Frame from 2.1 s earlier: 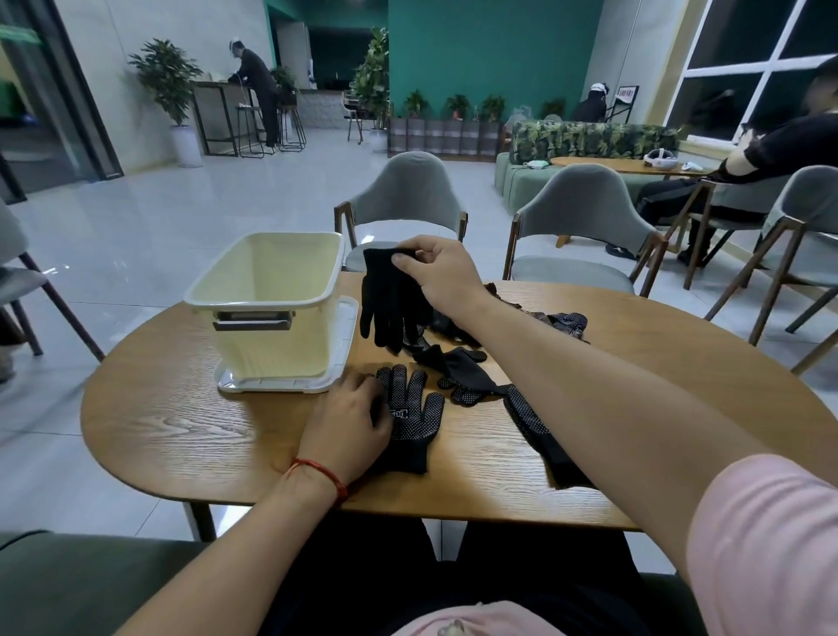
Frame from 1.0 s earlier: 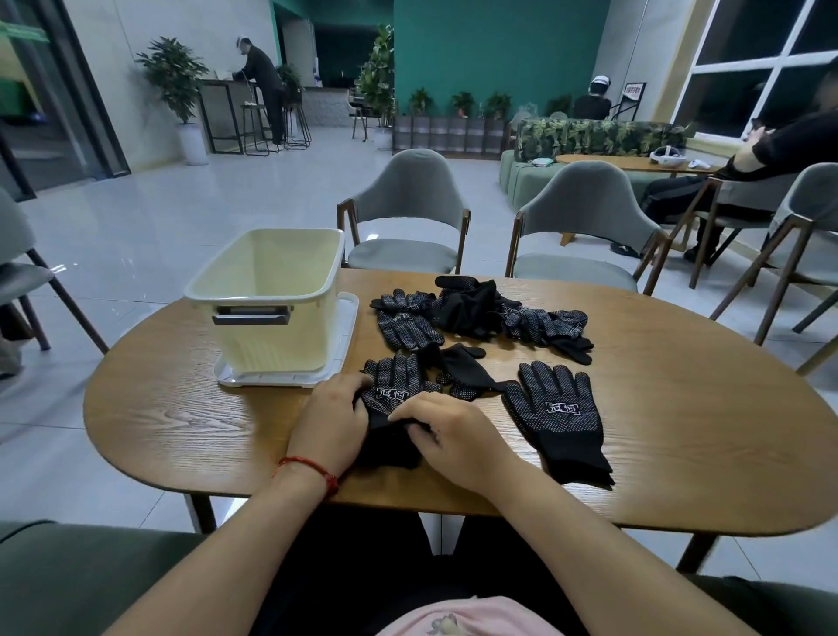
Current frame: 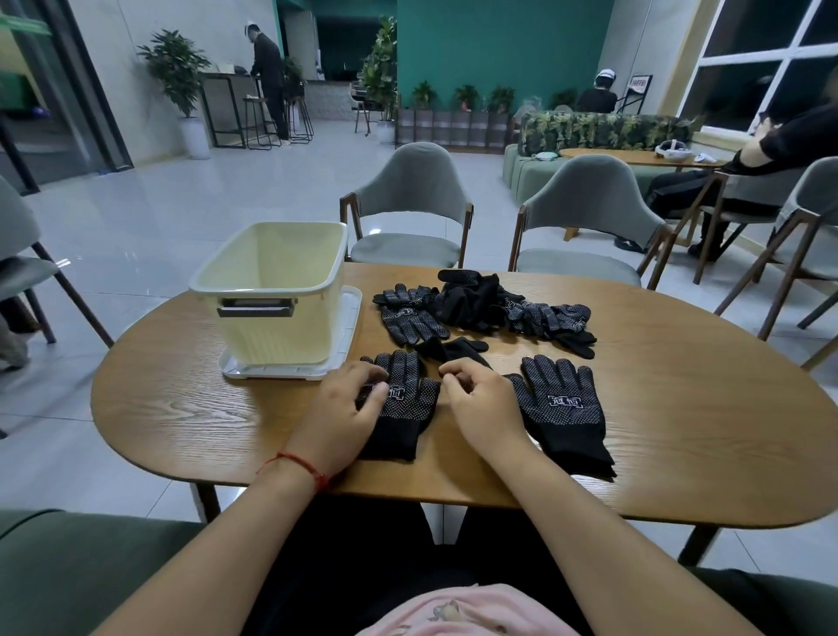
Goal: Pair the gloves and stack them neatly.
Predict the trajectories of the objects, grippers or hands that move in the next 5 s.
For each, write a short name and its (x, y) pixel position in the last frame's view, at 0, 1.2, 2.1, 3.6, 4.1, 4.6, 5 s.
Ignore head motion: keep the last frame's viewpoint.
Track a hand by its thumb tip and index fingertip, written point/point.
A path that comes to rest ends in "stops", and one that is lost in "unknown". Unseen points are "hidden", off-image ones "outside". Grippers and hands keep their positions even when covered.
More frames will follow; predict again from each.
black dotted work glove: (457, 353) (443, 344) (472, 327) (413, 290) (387, 372) (395, 381) (395, 382)
left hand: (382, 386)/(386, 378) (425, 395)/(418, 361) (419, 395)/(425, 375) (388, 398)/(382, 380) (385, 400)/(375, 390) stops
right hand: (449, 377)/(439, 373) (458, 342)/(441, 319) (476, 283)/(481, 280) (419, 243)/(401, 243) (406, 375)/(390, 366) (415, 398)/(396, 389) (413, 413)/(392, 395)

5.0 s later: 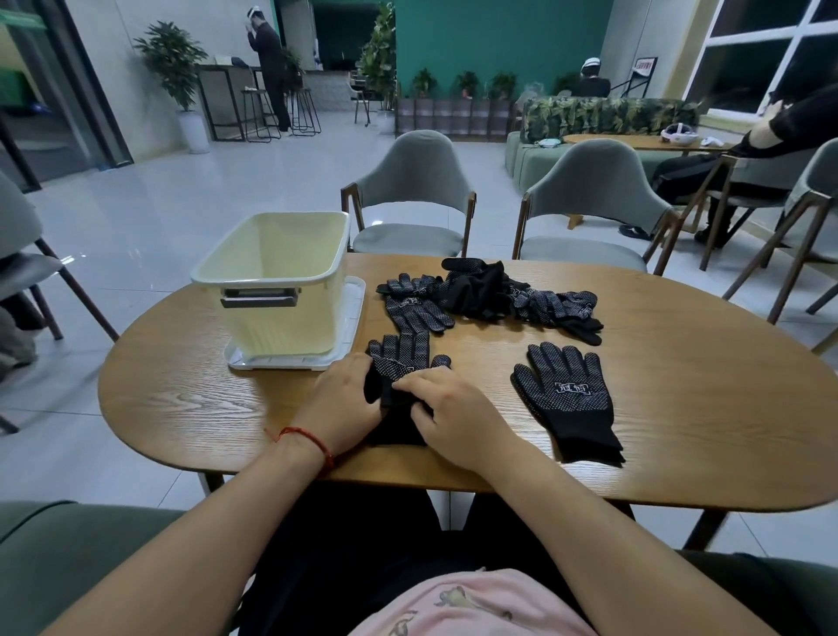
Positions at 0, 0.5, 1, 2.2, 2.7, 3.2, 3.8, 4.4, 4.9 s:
black dotted work glove: (401, 371) (400, 373) (401, 383) (404, 388) (408, 385) stops
black dotted work glove: (418, 312) (418, 312) (418, 312) (418, 312) (418, 312) (418, 312) (454, 333) (417, 312) (423, 323)
left hand: (388, 393)/(375, 379) (388, 390)/(375, 354) (366, 381)/(375, 358) (395, 390)/(391, 371) (395, 378)/(390, 361) (434, 369)/(414, 338) stops
right hand: (420, 402)/(398, 383) (420, 394)/(406, 392) (418, 395)/(405, 394) (423, 386)/(423, 371) (428, 380)/(423, 365) (447, 344)/(440, 325) (475, 338)/(485, 350) (439, 331)/(424, 293) (442, 327)/(426, 317)

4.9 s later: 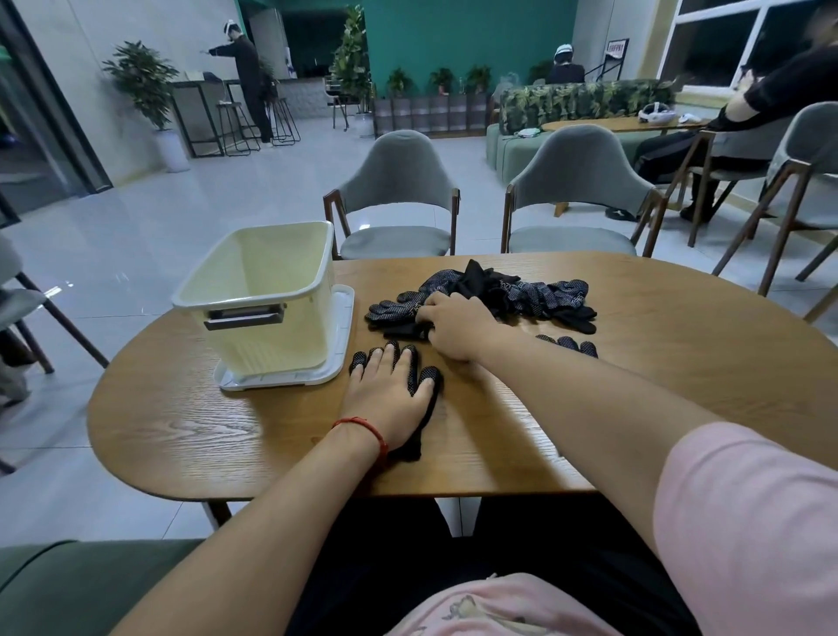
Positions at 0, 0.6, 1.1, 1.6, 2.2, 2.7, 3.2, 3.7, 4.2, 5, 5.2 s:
black dotted work glove: (414, 328) (421, 342) (448, 298) (419, 290) (459, 268) (563, 263) (571, 311) (573, 363) (573, 370) stops
left hand: (427, 375)/(405, 344) (427, 375)/(404, 345) (430, 375)/(407, 343) (427, 372)/(408, 344) (450, 345)/(448, 339) (526, 239)/(585, 294) (540, 268)/(591, 294) (526, 295)/(581, 323) (521, 287)/(541, 304) (527, 384)/(540, 382) (524, 383)/(534, 381)
right hand: (434, 329)/(418, 320) (429, 357)/(412, 338) (445, 269)/(432, 259) (424, 244)/(411, 242) (473, 225)/(459, 221) (576, 236)/(561, 233) (607, 341)/(595, 339) (605, 390)/(594, 388) (602, 402)/(590, 399) (608, 394)/(598, 392) (611, 395)/(598, 393)

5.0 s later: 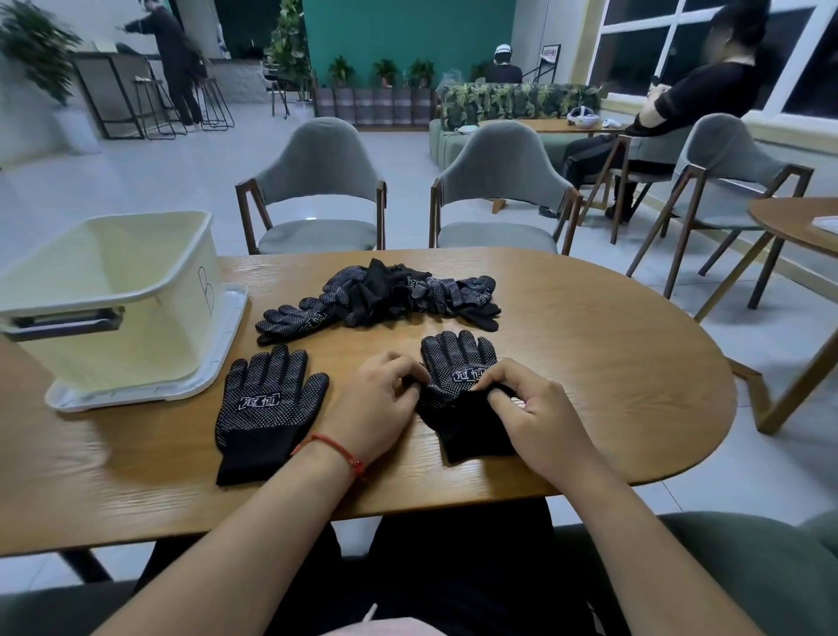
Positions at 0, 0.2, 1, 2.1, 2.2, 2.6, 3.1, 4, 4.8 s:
black dotted work glove: (478, 299) (478, 299) (478, 299) (477, 297) (488, 301) (507, 310) (496, 309) (413, 304) (397, 298)
left hand: (416, 388)/(429, 385) (412, 387)/(422, 384) (454, 406)/(440, 397) (383, 355)/(392, 353) (384, 356)/(392, 354) (388, 356)/(395, 355) (395, 362)/(402, 359) (410, 318)/(400, 337) (352, 260)/(411, 285)
right hand: (493, 396)/(480, 394) (493, 397)/(479, 396) (509, 371)/(484, 366) (485, 326)/(491, 318) (502, 330)/(506, 324) (525, 323)/(525, 311) (506, 307)/(505, 310) (411, 264)/(413, 267) (414, 277)/(395, 275)

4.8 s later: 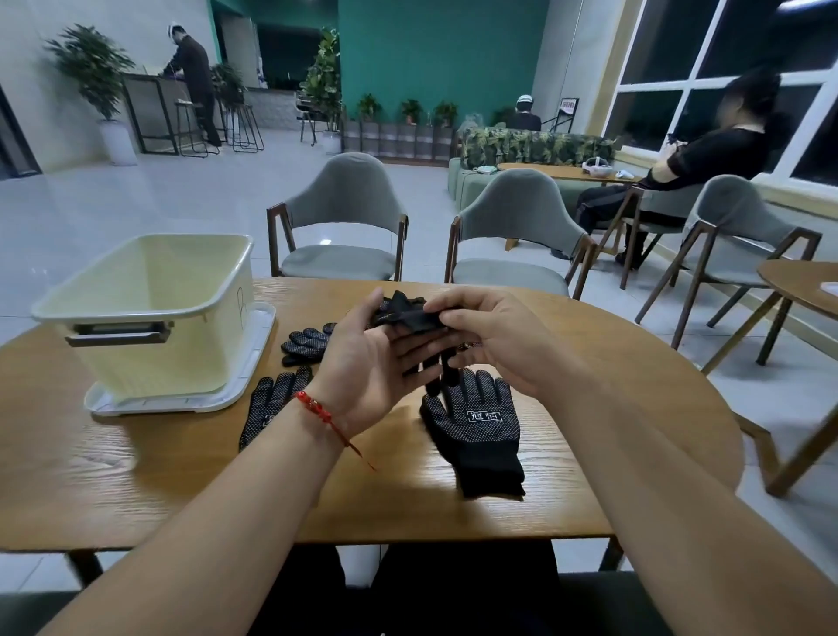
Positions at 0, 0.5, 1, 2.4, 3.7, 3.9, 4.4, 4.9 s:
black dotted work glove: (426, 334) (459, 350) (479, 392) (481, 418) (472, 426) stops
left hand: (387, 297)/(438, 323) (424, 292)/(473, 316) (435, 313)/(492, 349) (416, 389)/(436, 377) (480, 456)/(450, 412) (481, 456)/(451, 414) (440, 411)/(422, 404) (429, 405)/(420, 400)
right hand: (443, 316)/(426, 313) (497, 382)/(481, 377) (506, 425)/(491, 429) (504, 438)/(494, 449) (476, 367)/(477, 372) (473, 373)/(475, 378) (450, 385)/(456, 376) (472, 332)/(460, 333)

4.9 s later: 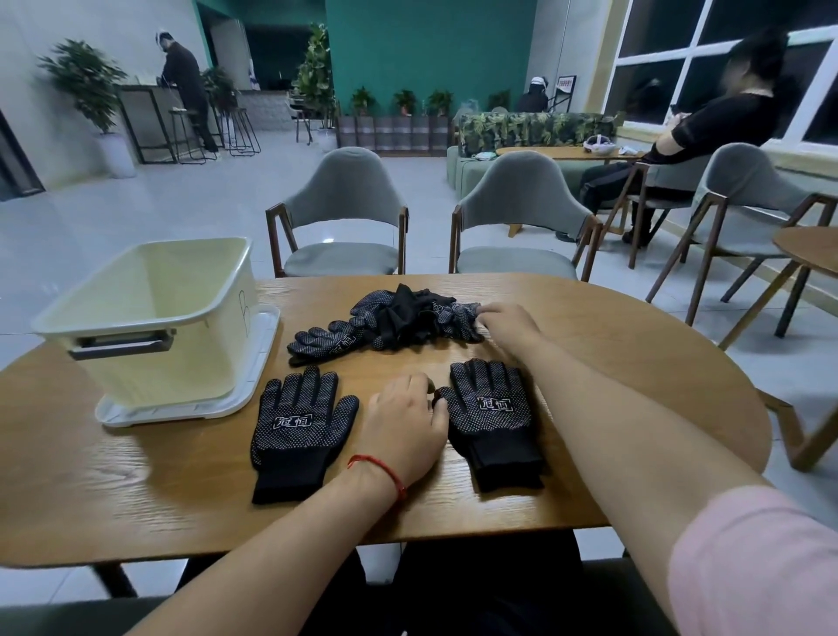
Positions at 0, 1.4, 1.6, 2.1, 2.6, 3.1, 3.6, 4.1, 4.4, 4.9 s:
black dotted work glove: (461, 321) (414, 362) (394, 344) (316, 335) (294, 368) (289, 407) (294, 413) (294, 414) (295, 415) (286, 426)
left hand: (440, 398)/(431, 394) (413, 356)/(423, 362) (372, 319)/(385, 328) (305, 297)/(334, 313) (274, 306)/(325, 337) (270, 332)/(325, 354) (276, 335)/(320, 349) (271, 338)/(311, 354) (280, 344)/(308, 352) (249, 353)/(250, 321)
right hand: (480, 322)/(467, 323) (393, 330)/(392, 311) (395, 291)/(386, 291) (340, 321)/(311, 325) (300, 404)/(274, 408) (294, 441)/(274, 451) (295, 443)/(279, 458) (293, 446)/(278, 460) (293, 449)/(278, 462) (300, 442)/(284, 455)

